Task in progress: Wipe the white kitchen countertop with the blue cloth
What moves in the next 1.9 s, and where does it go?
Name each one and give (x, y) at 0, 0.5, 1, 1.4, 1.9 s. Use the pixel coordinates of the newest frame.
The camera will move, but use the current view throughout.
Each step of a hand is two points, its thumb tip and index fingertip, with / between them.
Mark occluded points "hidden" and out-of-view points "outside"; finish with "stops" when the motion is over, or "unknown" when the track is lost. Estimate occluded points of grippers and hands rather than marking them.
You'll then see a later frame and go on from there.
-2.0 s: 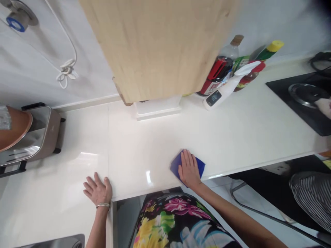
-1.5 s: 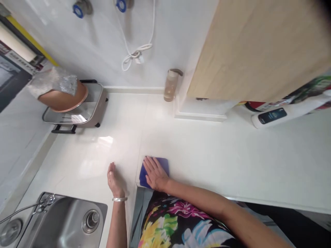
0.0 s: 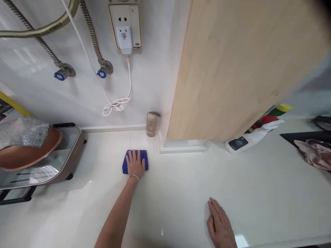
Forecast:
blue cloth: (136, 161) (138, 139) (138, 145) (149, 170) (151, 182)
left hand: (144, 160)/(138, 151) (144, 136)/(140, 131) (146, 144)/(141, 137) (158, 169)/(153, 159) (158, 192)/(160, 178)

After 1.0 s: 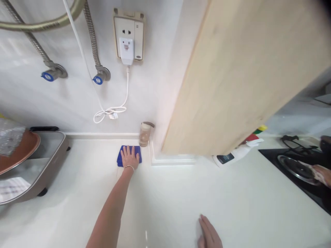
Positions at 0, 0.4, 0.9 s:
blue cloth: (129, 156) (140, 184) (141, 199)
left hand: (138, 154)/(133, 147) (149, 183)/(145, 171) (148, 211)/(151, 194)

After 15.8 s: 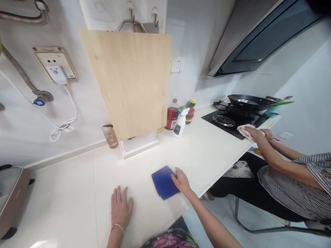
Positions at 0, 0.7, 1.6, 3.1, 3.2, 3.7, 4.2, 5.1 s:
blue cloth: (165, 182) (159, 183) (151, 199) (165, 195) (165, 194) (176, 170) (174, 171) (202, 164)
left hand: (130, 198)/(126, 189) (147, 188)/(154, 185) (148, 200)/(154, 197) unknown
right hand: (174, 175)/(175, 167) (160, 189)/(160, 181) (153, 212)/(153, 192) (175, 185)/(171, 184) (176, 183)/(172, 182) (187, 158)/(184, 156) (178, 162)/(177, 161) (194, 164)/(193, 154)

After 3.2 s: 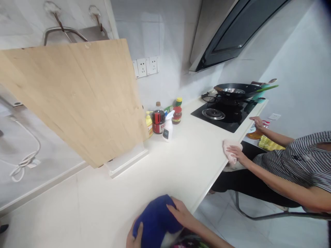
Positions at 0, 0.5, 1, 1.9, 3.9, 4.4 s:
blue cloth: (156, 220) (168, 184) (165, 187) (195, 170) (193, 149) (173, 191)
left hand: (143, 220)/(141, 214) (157, 187)/(155, 187) (119, 211)/(116, 204) unknown
right hand: (167, 204)/(164, 202) (178, 168)/(175, 166) (169, 175)/(168, 173) (187, 172)/(185, 161) (187, 149)/(187, 142) (167, 196)/(163, 180)

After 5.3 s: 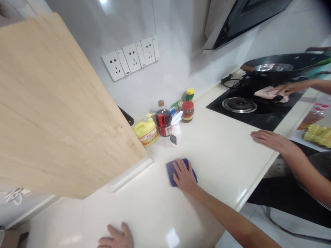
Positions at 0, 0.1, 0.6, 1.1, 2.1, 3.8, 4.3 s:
blue cloth: (181, 173) (174, 163) (160, 152) (166, 156) (210, 204) (160, 151) (174, 184)
left hand: (121, 224)/(108, 228) (122, 223)/(107, 228) (124, 225)/(107, 229) (122, 225)/(106, 229) (120, 227)/(109, 228) (115, 235)/(103, 233) (115, 236)/(104, 233)
right hand: (175, 175)/(174, 164) (167, 165)/(168, 155) (154, 153)/(154, 146) (161, 160)/(158, 152) (207, 209)/(201, 192) (154, 154)/(153, 147) (168, 190)/(165, 176)

